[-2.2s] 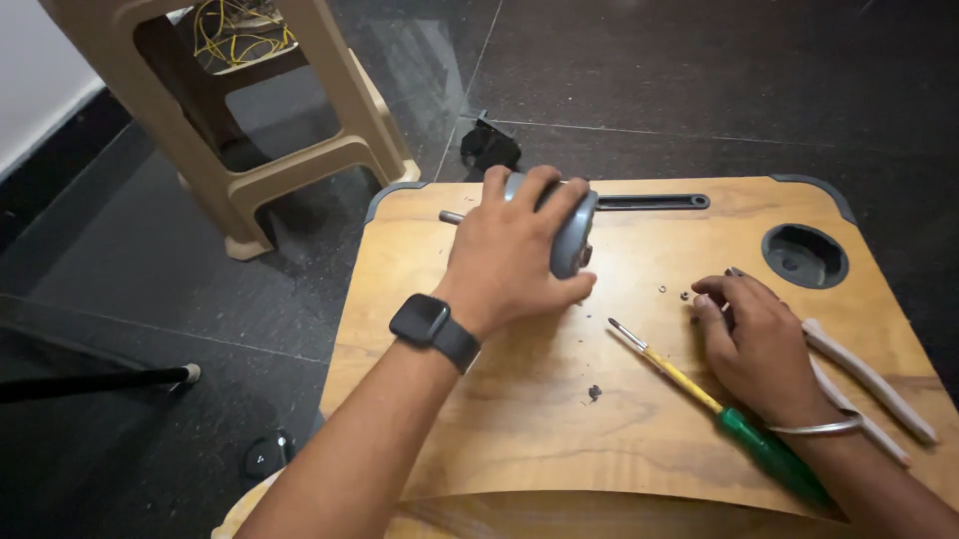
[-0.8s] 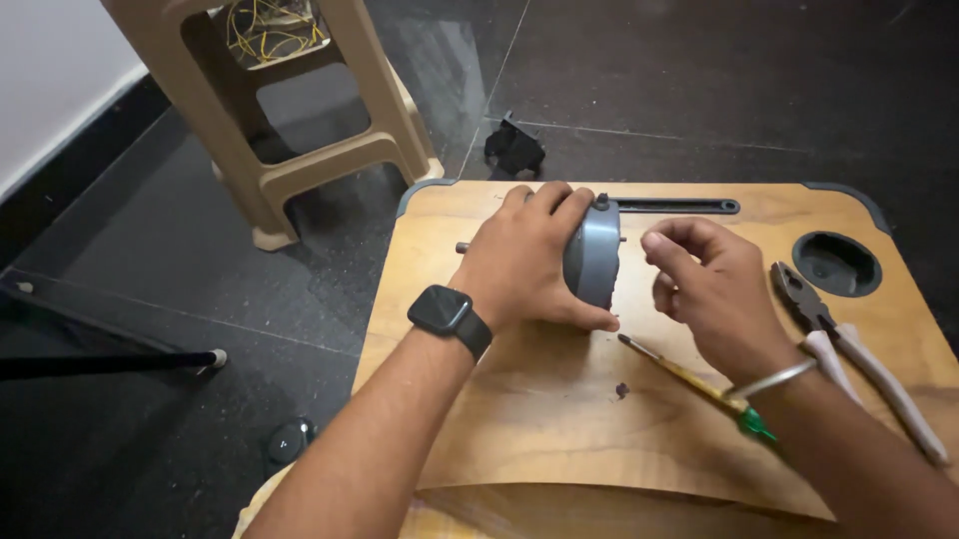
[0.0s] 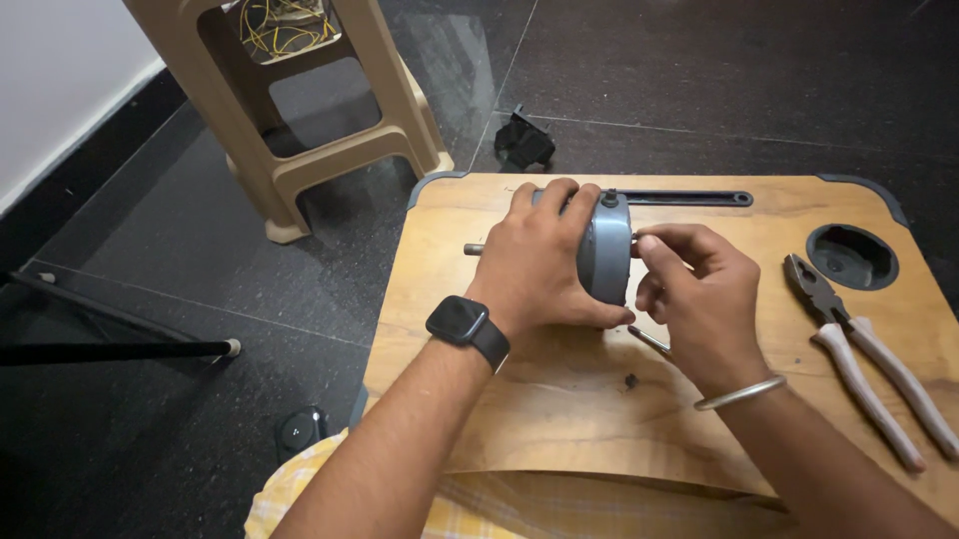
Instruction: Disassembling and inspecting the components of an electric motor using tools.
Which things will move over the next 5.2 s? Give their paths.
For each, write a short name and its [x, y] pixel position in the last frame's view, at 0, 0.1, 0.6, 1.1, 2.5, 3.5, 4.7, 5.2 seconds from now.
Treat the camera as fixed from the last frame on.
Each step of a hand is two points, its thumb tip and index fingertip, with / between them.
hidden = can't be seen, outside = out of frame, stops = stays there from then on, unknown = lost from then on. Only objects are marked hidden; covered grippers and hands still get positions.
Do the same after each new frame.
small metal nut: [637, 241] [639, 245] [632, 243] [730, 315] [635, 248] stops
right hand: [646, 247]/[640, 242] [651, 252]/[640, 243] [641, 247]/[635, 237] [655, 242]/[659, 248] [641, 263]/[636, 245] [639, 256]/[663, 223] [650, 230]/[649, 268] [660, 228]/[643, 257]

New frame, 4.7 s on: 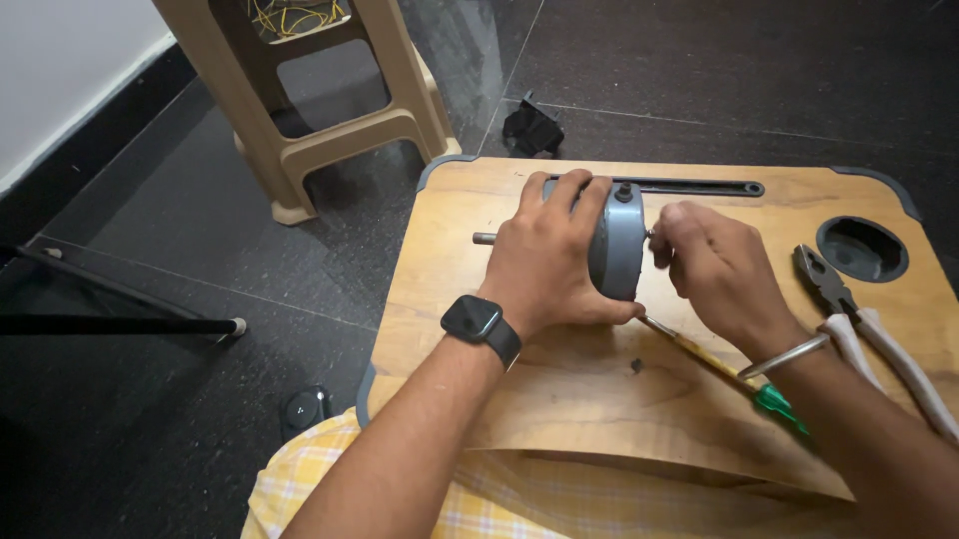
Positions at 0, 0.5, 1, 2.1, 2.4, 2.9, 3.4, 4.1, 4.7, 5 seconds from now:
small metal nut: [650, 235] [653, 233] [649, 232] [648, 235] [647, 233] [649, 232] [646, 235] [648, 231] [649, 235] [648, 271]
left hand: [633, 309]/[604, 180] [633, 310]/[604, 180] [633, 309]/[603, 181] [629, 306]/[603, 181] [630, 306]/[600, 179] [629, 305]/[599, 184] [628, 306]/[595, 185] [629, 306]/[598, 187] [633, 316]/[600, 181] [628, 334]/[609, 199]
right hand: [667, 218]/[663, 257] [677, 216]/[657, 245] [664, 222]/[653, 244] [661, 220]/[657, 254] [650, 247]/[654, 233] [657, 228]/[664, 253] [658, 231]/[656, 256] [657, 218]/[666, 252] [724, 247]/[710, 288] [774, 302]/[783, 306]

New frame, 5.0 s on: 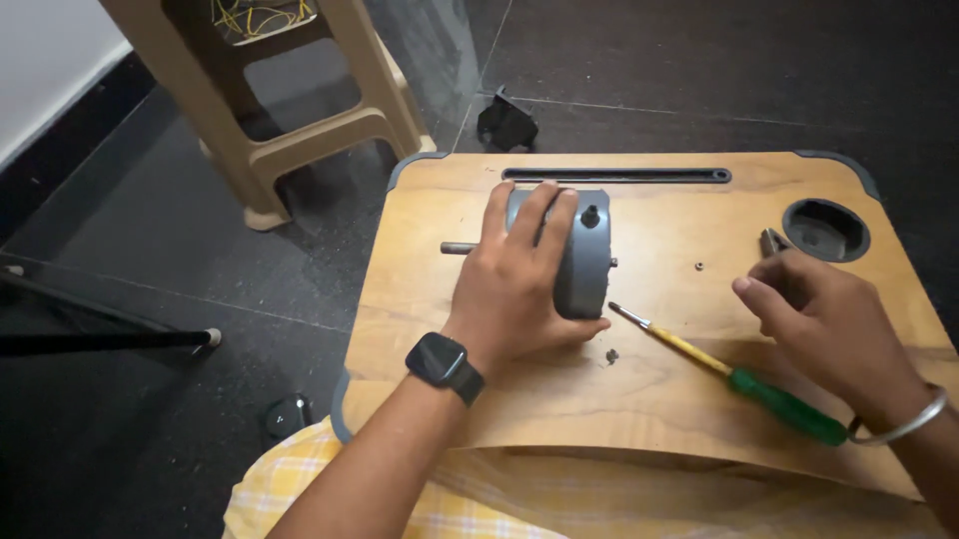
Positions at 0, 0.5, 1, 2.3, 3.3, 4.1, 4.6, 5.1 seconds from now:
blue-grey electric motor: [557, 255] [560, 280] [557, 281] [551, 278] stops
small metal nut: [613, 262] [613, 322] [612, 329] [604, 327] stops
small metal nut: [698, 266] [707, 257] [680, 256] [613, 252] [610, 253] [714, 212] [727, 196] [614, 228]
left hand: [599, 325]/[571, 193] [614, 354]/[573, 249] [582, 260]/[508, 212] [560, 217]/[517, 241] [561, 216]/[505, 232] [560, 218]/[502, 219] [558, 218]/[515, 199] [556, 216]/[514, 201]
right hand: [740, 286]/[750, 290] [707, 269]/[708, 251] [689, 262]/[687, 251] [620, 257]/[616, 246] [615, 260]/[609, 250] [713, 219]/[716, 206] [730, 205]/[734, 188] [616, 239]/[620, 221]

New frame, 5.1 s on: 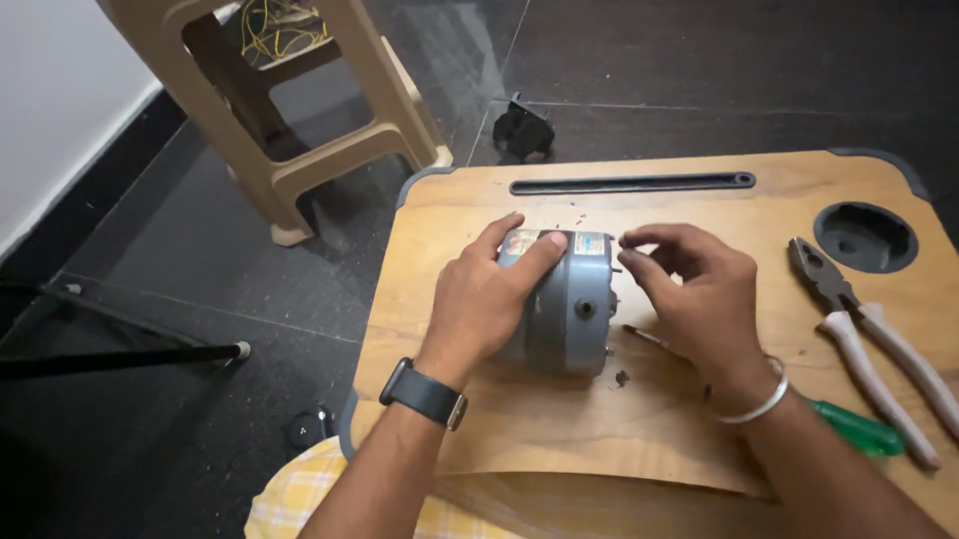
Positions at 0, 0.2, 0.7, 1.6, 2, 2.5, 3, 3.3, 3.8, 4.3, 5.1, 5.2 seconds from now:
blue-grey electric motor: [554, 301] [555, 300] [556, 302] [556, 301] [556, 301] [554, 300] [553, 300] [554, 299] [552, 300] [575, 286] [563, 286] [557, 289]
small metal nut: [608, 352] [610, 348] [609, 354] [610, 353] [609, 351] [609, 352] [608, 352] [609, 351] [609, 350] [620, 326] [640, 287] [638, 271]
small metal nut: [620, 247] [614, 236] [613, 240] [613, 238] [611, 237] [612, 238] [611, 238] [613, 239] [611, 238] [655, 263] [718, 300] [718, 300]
left hand: [555, 241]/[516, 221] [557, 240]/[514, 222] [551, 239]/[510, 223] [550, 237]/[505, 230] [551, 237]/[505, 230] [549, 236]/[505, 232] [549, 236]/[506, 234] [549, 235]/[505, 235] [548, 236]/[505, 234] [501, 258]/[480, 247] [477, 327]/[488, 306] [496, 339]/[492, 338]
right hand: [624, 258]/[628, 239] [618, 246]/[619, 228] [623, 247]/[619, 230] [617, 237]/[620, 241] [619, 241]/[621, 236] [619, 247]/[615, 235] [619, 246]/[613, 233] [619, 247]/[616, 231] [617, 243]/[615, 231] [635, 233]/[629, 218] [741, 304]/[735, 273] [784, 310]/[805, 264]

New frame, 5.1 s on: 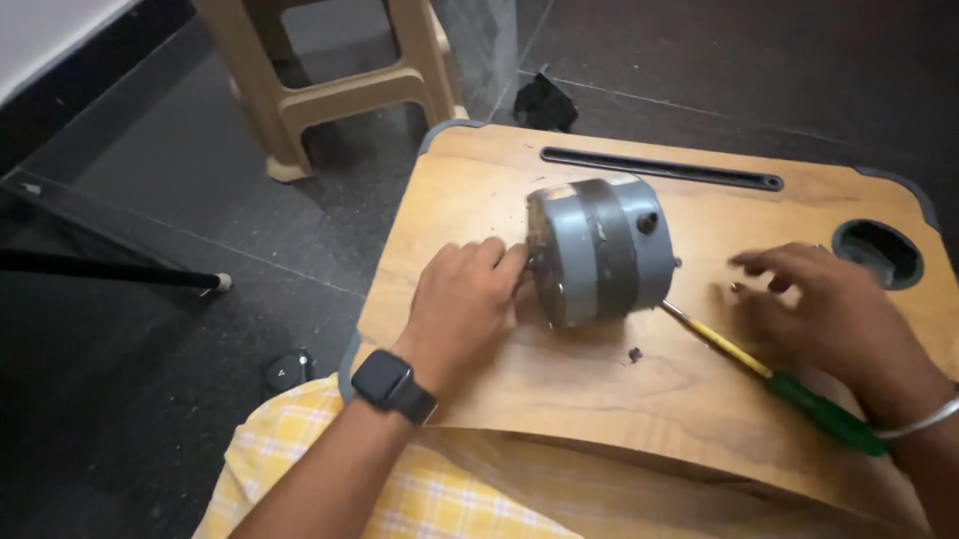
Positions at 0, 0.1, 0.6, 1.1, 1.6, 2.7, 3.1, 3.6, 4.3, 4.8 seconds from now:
blue-grey electric motor: [599, 252] [594, 253] [561, 237] [570, 220] [555, 218] [558, 227] [550, 231] [553, 228] [558, 225] [559, 220]
pliers with pale handles: [856, 311] [856, 311] [851, 335] [688, 402] [688, 302] [856, 320] [870, 320] stops
small metal nut: [677, 262] [679, 246] [633, 237] [640, 225] [623, 217] [605, 182] [611, 198] [610, 193] [619, 201] [620, 187]
small metal nut: [736, 286] [736, 286] [736, 286] [736, 286] [736, 286] [736, 286] [729, 288] [620, 271] [610, 263] [616, 257]
left hand: [505, 281]/[519, 262] [523, 295]/[519, 294] [562, 304]/[512, 265] [551, 293]/[557, 169] [548, 294]/[554, 170] [634, 211]/[551, 143] [612, 226]/[582, 158] [619, 219]/[580, 157] [567, 195]/[495, 146] [549, 262]/[499, 235]
right hand: [754, 298]/[752, 269] [791, 310]/[817, 271] [832, 367]/[873, 321] [715, 424]/[704, 379] [707, 350]/[706, 298] [849, 335]/[849, 324] [729, 292]/[729, 288] [626, 280]/[624, 250] [615, 276]/[619, 248] [618, 276]/[623, 248]

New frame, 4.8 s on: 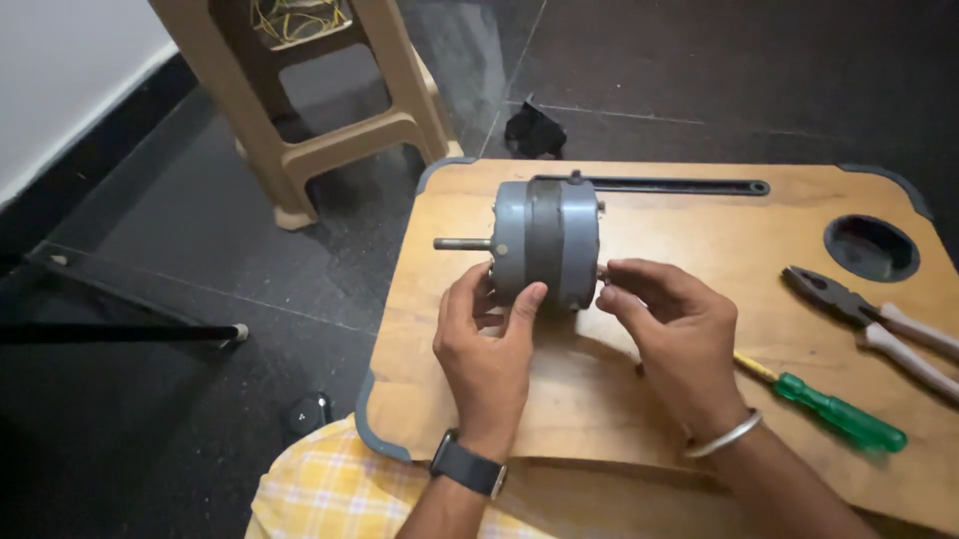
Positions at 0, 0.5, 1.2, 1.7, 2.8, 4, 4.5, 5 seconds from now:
right hand: [610, 293]/[613, 265] [617, 279]/[617, 256] [612, 279]/[613, 258] [614, 285]/[612, 267] [613, 270]/[612, 257] [615, 276]/[623, 240] [612, 268]/[615, 250] [628, 263]/[617, 256]

